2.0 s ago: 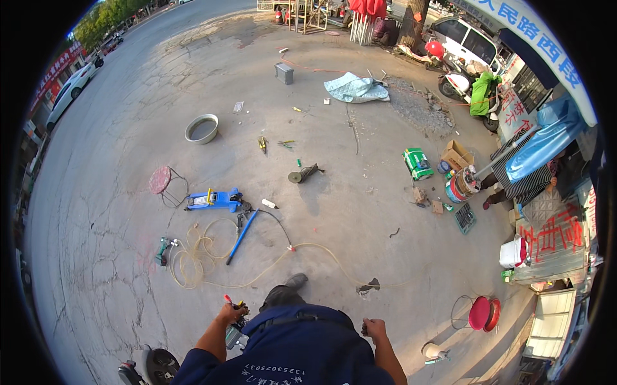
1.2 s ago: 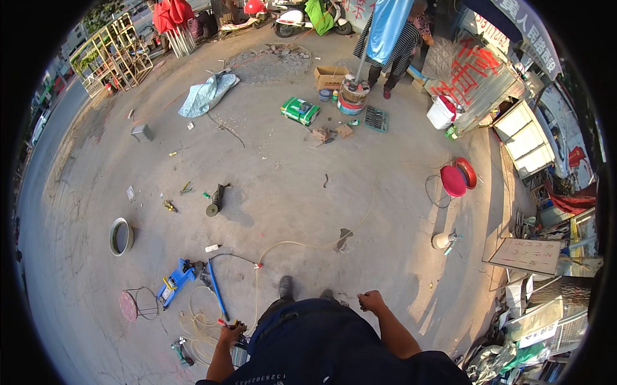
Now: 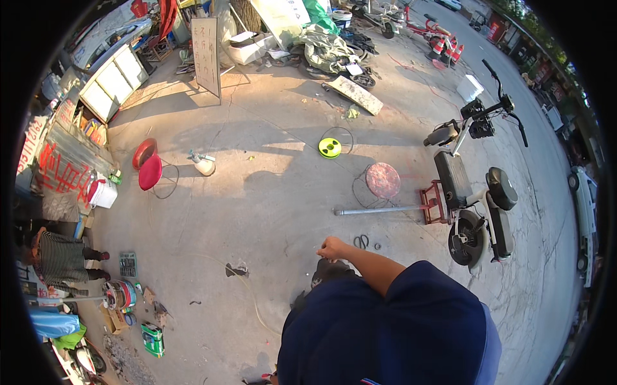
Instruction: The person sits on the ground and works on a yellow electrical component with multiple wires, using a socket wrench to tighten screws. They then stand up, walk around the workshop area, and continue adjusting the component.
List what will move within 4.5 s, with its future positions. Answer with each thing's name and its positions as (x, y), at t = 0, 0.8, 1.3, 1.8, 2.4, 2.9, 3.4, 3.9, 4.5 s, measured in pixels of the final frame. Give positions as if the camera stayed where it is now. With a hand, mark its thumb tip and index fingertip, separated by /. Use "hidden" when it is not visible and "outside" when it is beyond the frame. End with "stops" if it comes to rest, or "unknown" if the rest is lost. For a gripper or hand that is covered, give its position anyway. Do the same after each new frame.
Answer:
yellow terminal block with wired controller: hidden hidden hidden (257, 133) (289, 120) (339, 88) (365, 66) (401, 56) (410, 55)
left hand: (278, 351)/(279, 356) (279, 236)/(275, 242) (256, 185)/(251, 189) (257, 133)/(252, 136) (293, 120)/(285, 123) (342, 88)/(335, 90) (365, 66)/(363, 66) (402, 55)/(399, 56) (411, 55)/(408, 55)
right hand: (317, 252)/(324, 257) (386, 221)/(386, 230) (382, 199)/(382, 210) (390, 151)/(385, 159) (402, 147)/(398, 153) (438, 118)/(438, 126) (437, 104)/(435, 111) (444, 95)/(441, 100) (460, 97)/(459, 99)

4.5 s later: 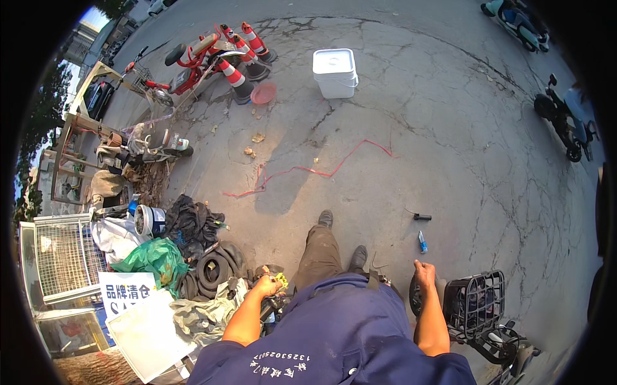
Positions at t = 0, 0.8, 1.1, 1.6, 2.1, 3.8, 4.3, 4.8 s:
yellow terminal block with wired controller: (280, 281) (282, 180) (288, 181) (333, 198) (402, 285) outside outside outside
small metal sockets: hidden (388, 245) hidden hidden hidden outside outside outside
left hand: (282, 282)/(278, 283) (285, 183)/(282, 184) (288, 186)/(284, 179) (331, 202)/(330, 191) (393, 291)/(396, 281) outside outside outside
right hand: (416, 261)/(419, 274) (396, 230)/(389, 240) (367, 294)/(357, 297) (358, 324)/(348, 323) (328, 371)/(321, 366) outside outside outside

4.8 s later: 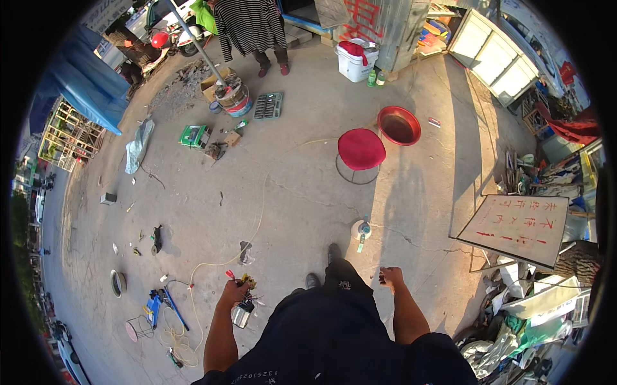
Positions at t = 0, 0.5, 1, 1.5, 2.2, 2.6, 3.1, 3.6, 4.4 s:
yellow terminal block with wired controller: (247, 282) (263, 319) (233, 251) (234, 255) (208, 242) (198, 211) (192, 157) (192, 155) (163, 189)
small metal sockets: (382, 278) (378, 231) (345, 192) (319, 168) (241, 107) (232, 101) hidden hidden (225, 89)
left hand: (249, 285)/(246, 289) (269, 317)/(265, 324) (236, 250)/(235, 257) (236, 253)/(235, 261) (211, 238)/(214, 246) (198, 205)/(201, 217) (191, 152)/(190, 160) (191, 151)/(191, 157) (163, 185)/(162, 193)
right hand: (380, 267)/(379, 274) (373, 222)/(375, 229) (340, 184)/(343, 191) (313, 158)/(317, 167) (246, 89)/(237, 103) (230, 96)/(230, 101) (227, 97)/(227, 97) stops

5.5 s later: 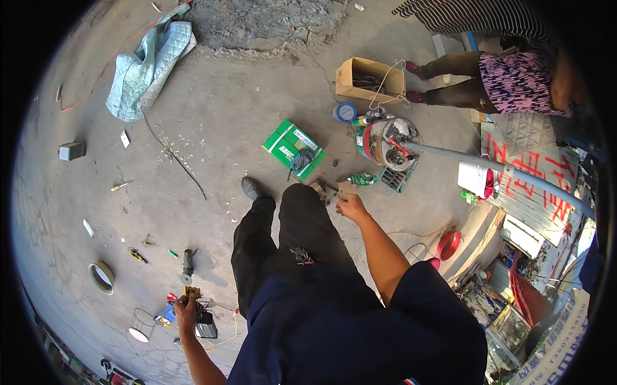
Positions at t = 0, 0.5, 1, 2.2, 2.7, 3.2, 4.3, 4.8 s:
yellow terminal block with wired controller: (192, 293) (185, 276) (193, 264) (215, 157) (143, 206) (110, 303) (117, 367) (140, 381)
Y-shaped socket wrench with green center: hidden hidden hidden (370, 73) outside (67, 194) (63, 307) (86, 356)
left hand: (193, 294)/(195, 300) (186, 275)/(187, 282) (196, 260)/(194, 273) (217, 155)/(212, 167) (144, 208)/(154, 214) (111, 309)/(114, 299) (116, 368)/(116, 360) (138, 375)/outside
right hand: (338, 201)/(338, 205) (329, 174)/(331, 178) (349, 113)/(350, 116) (372, 75)/(370, 76) outside/(236, 1) (68, 205)/(70, 204) (72, 318)/(79, 317) (92, 364)/(109, 364)

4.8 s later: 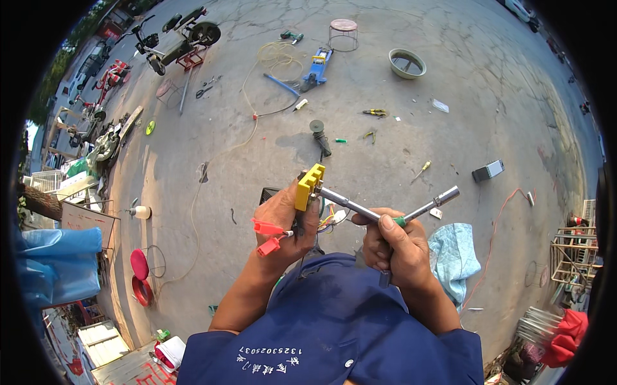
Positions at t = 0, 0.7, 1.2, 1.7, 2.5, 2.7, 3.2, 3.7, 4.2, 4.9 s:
yellow terminal block with wired controller: (309, 186) (305, 187) (304, 191) (306, 188) (296, 185) (295, 186) (301, 187) (294, 187) (299, 191) (291, 187)
Y-shaped socket wrench with green center: (397, 222) (369, 219) (373, 230) (355, 234) (356, 232) (357, 231) (350, 228) (354, 234) (357, 233) (350, 243)
left hand: (313, 201)/(307, 176) (307, 199)/(306, 190) (308, 202)/(302, 183) (305, 202)/(301, 190) (300, 197)/(300, 193) (299, 199)/(296, 191) (302, 198)/(300, 192) (298, 199)/(296, 191) (300, 202)/(292, 187) (296, 200)/(294, 192)
right hand: (388, 214)/(357, 221) (366, 217)/(352, 197) (362, 225)/(339, 225) (350, 240)/(339, 211) (339, 233)/(330, 216) (342, 226)/(324, 220) (347, 231)/(332, 206) (338, 235)/(329, 216) (351, 226)/(327, 225) (335, 241)/(328, 216)

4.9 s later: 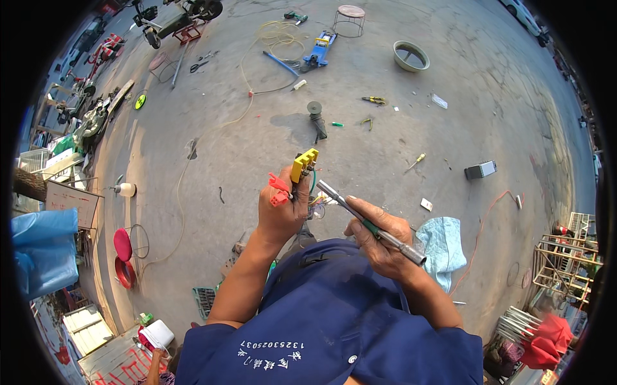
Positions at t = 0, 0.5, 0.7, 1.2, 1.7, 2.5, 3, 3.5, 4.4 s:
yellow terminal block with wired controller: (305, 165) (318, 173) (322, 170) (314, 166) (320, 166) (326, 168) (324, 173) (322, 174) (329, 183)
Y-shaped socket wrench with green center: (371, 227) (370, 218) (370, 223) (376, 219) (372, 213) (368, 223) (367, 228) (369, 223) (386, 196)
left hand: (310, 179)/(307, 170) (316, 183)/(311, 166) (321, 182)/(315, 170) (317, 178)/(314, 169) (320, 179)/(315, 163) (323, 180)/(320, 153) (323, 181)/(320, 156) (321, 182)/(319, 168) (324, 190)/(336, 186)
right hand: (355, 225)/(349, 197) (369, 214)/(344, 202) (358, 219)/(348, 197) (363, 214)/(350, 200) (374, 201)/(350, 200) (375, 207)/(343, 209) (381, 206)/(340, 212) (353, 220)/(343, 208) (373, 176)/(359, 192)

